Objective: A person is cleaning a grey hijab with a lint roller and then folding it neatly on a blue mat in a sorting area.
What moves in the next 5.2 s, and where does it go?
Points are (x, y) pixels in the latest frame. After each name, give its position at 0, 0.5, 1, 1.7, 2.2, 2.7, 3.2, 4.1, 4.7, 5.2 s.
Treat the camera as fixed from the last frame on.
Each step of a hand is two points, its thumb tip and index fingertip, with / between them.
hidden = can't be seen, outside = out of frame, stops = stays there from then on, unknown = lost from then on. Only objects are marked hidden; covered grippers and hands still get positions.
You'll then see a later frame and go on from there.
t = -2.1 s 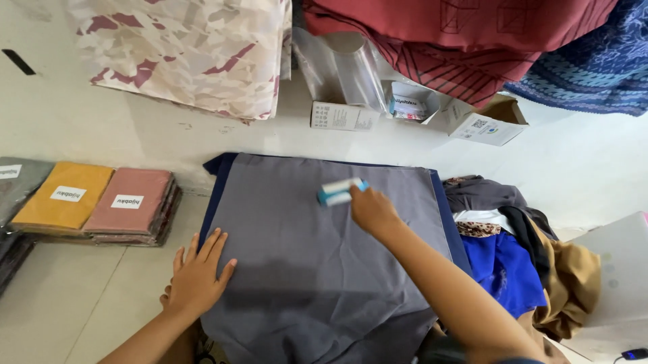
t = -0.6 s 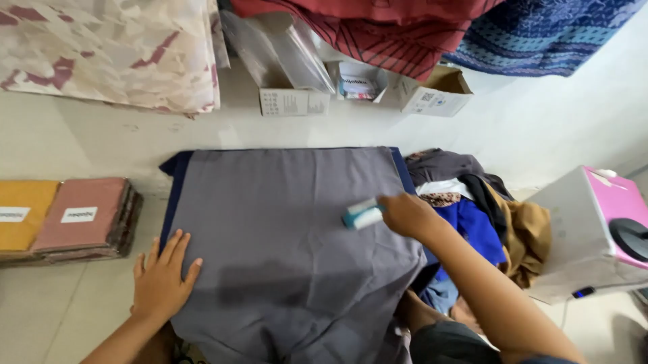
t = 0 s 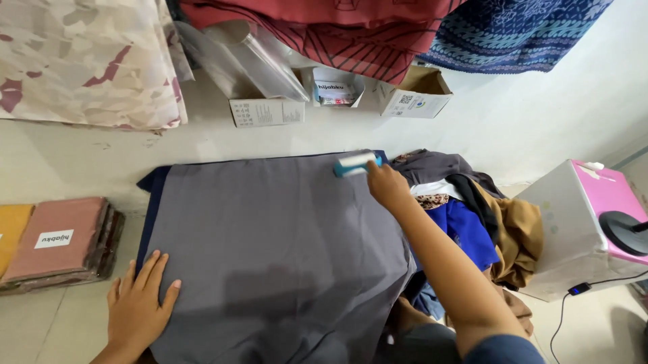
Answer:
blue and white lint roller: (358, 165) (397, 233) (460, 81) (450, 99) stops
grey hijab: (275, 258) (275, 258) (275, 258) (275, 258) (293, 296) (293, 293) (296, 297) (299, 238) (302, 254) (320, 277)
left hand: (177, 287)/(161, 258) (179, 290)/(163, 261) (161, 274)/(138, 252) (63, 298)/(112, 315) (164, 354)/outside (155, 348)/(161, 348) (107, 251)/(117, 255) (179, 173)/(175, 177) (198, 285)/(187, 313) (229, 325)/(228, 325)
right hand: (372, 174)/(373, 166) (423, 232)/(413, 222) (497, 117)/(493, 96) (449, 218)/(445, 232) (403, 303)/(410, 315) (418, 299)/(416, 297) (451, 218)/(449, 216) (391, 156)/(391, 154) (413, 249)/(428, 266) (440, 267)/(440, 271)

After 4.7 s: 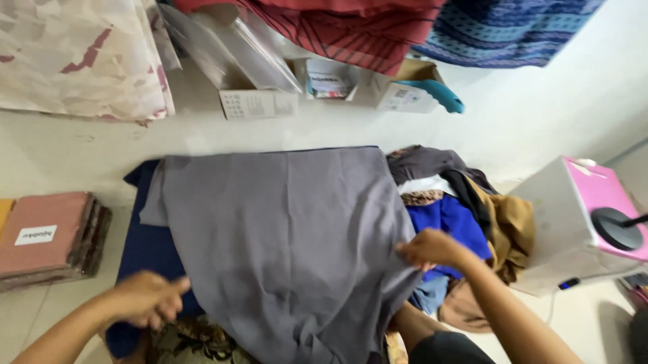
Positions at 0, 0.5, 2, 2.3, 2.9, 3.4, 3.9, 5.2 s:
blue and white lint roller: (435, 92) (435, 92) (435, 92) (435, 92) (435, 92) (416, 84) (373, 170) (299, 198)
grey hijab: (289, 248) (306, 271) (286, 268) (289, 265) (286, 271) (284, 252) (266, 256) (272, 259)
left hand: (185, 277)/(175, 305) (216, 317)/(216, 318) (163, 302)/(158, 283) (163, 308)/(159, 309) (158, 325)/(157, 335) (143, 323)/(137, 342) (137, 299)/(122, 313) (163, 266)/(163, 243)
right hand: (399, 243)/(413, 260) (424, 260)/(425, 264) (416, 262)/(428, 273) (417, 261)/(426, 270) (446, 220)/(448, 225) (422, 95)/(433, 75) (426, 187)/(416, 178) (329, 209)/(317, 191)

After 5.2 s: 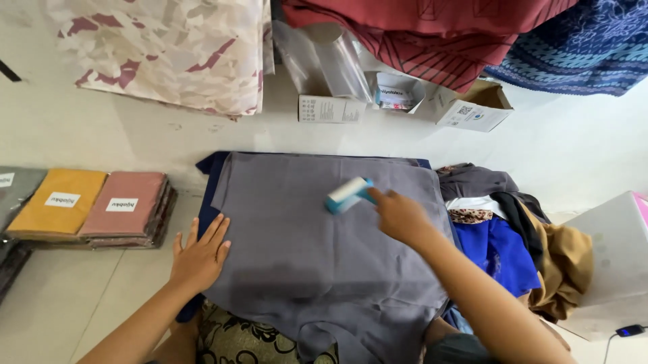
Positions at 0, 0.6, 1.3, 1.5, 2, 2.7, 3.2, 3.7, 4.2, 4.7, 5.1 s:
blue and white lint roller: (351, 195) (390, 249) (384, 167) (413, 231) (424, 181) (453, 238) (510, 67) (513, 114) stops
grey hijab: (329, 248) (329, 248) (329, 248) (329, 248) (329, 248) (329, 248) (329, 248) (329, 248) (357, 274) (365, 282) (369, 269)
left hand: (226, 241)/(226, 221) (228, 244)/(224, 220) (226, 243)/(221, 219) (228, 244)/(224, 220) (228, 244)/(224, 221) (227, 245)/(223, 220) (211, 237)/(207, 241) (214, 320)/(207, 324) (226, 316)/(216, 311) (214, 324)/(214, 323) (193, 217)/(196, 213)
right hand: (381, 209)/(371, 191) (412, 240)/(415, 235) (401, 174)/(405, 169) (439, 224)/(441, 223) (442, 187)/(446, 181) (481, 229)/(473, 221) (541, 91)/(546, 79) (508, 222)/(496, 218) (463, 309)/(466, 314) (480, 312)/(483, 318) (517, 206)/(509, 209)

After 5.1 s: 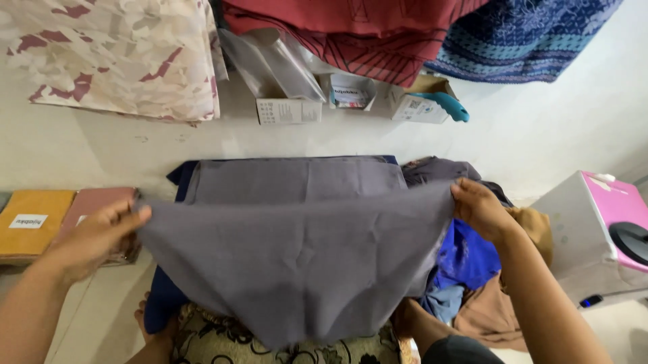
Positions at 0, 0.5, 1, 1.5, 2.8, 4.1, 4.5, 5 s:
blue and white lint roller: (444, 103) (444, 103) (444, 103) (444, 103) (444, 103) (426, 95) (435, 81) (246, 200)
grey hijab: (302, 243) (297, 220) (295, 232) (291, 224) (301, 227) (306, 226) (296, 220) (296, 220)
left hand: (147, 213)/(153, 211) (187, 158)/(178, 160) (189, 172)/(180, 171) (185, 264)/(174, 273) (184, 269)/(180, 259) (181, 270)/(178, 255) (174, 268)/(168, 253) (207, 222)/(203, 203)
right hand: (455, 186)/(449, 189) (405, 148)/(407, 152) (407, 167)/(415, 171) (392, 233)/(402, 228) (417, 237)/(425, 232) (425, 107)/(438, 93) (456, 133)/(469, 97) (286, 199)/(262, 188)

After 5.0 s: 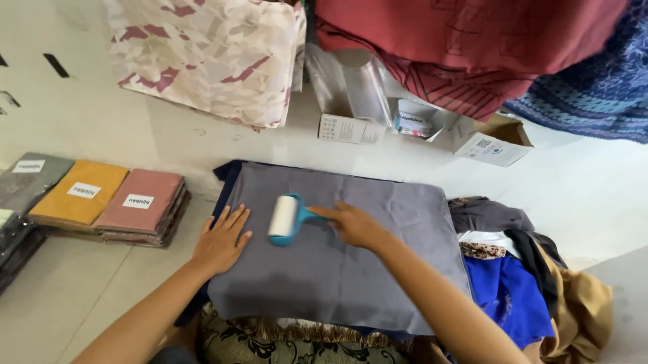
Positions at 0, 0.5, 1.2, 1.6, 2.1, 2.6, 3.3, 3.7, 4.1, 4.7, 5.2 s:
blue and white lint roller: (292, 218) (404, 222) (415, 193) (464, 266) (290, 259) (398, 254) (452, 242) (446, 236) (458, 221) (435, 221) (274, 273)
left hand: (248, 234)/(247, 213) (252, 236)/(248, 215) (248, 242)/(243, 216) (255, 240)/(247, 214) (245, 256)/(253, 235) (244, 256)/(251, 235) (236, 254)/(219, 248) (235, 251)/(224, 249) (232, 234)/(223, 231) (234, 226)/(218, 207) (253, 260)/(258, 238)
right hand: (331, 223)/(310, 209) (435, 227)/(423, 213) (431, 211)/(434, 197) (494, 272)/(486, 259) (319, 258)/(304, 246) (433, 260)/(414, 245) (459, 276)/(468, 278) (451, 276)/(460, 273) (454, 260)/(462, 259) (448, 240)/(465, 238) (297, 274)/(285, 260)

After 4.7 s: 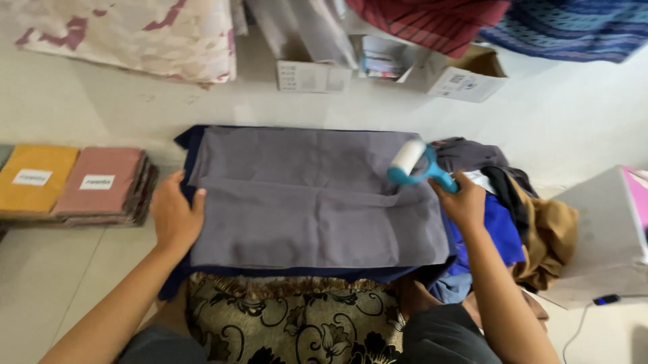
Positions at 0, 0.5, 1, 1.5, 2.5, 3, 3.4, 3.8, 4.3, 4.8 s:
blue and white lint roller: (417, 166) (250, 237) (413, 234) (480, 160) (506, 76) stops
left hand: (202, 192)/(180, 173) (228, 226)/(230, 202) (227, 228)/(229, 201) (226, 229)/(226, 200) (206, 268)/(215, 245) (205, 251)/(208, 242) (206, 253)/(206, 245) (206, 253)/(207, 247) (206, 253)/(207, 246) (201, 237)/(201, 237)
right hand: (431, 184)/(448, 181) (274, 236)/(260, 223) (445, 247)/(426, 225) (525, 188)/(515, 156) (446, 272)/(436, 235) (451, 232)/(449, 230) (462, 207)/(456, 209) (452, 232)/(448, 219) (452, 238)/(450, 233) (452, 234)/(452, 231)

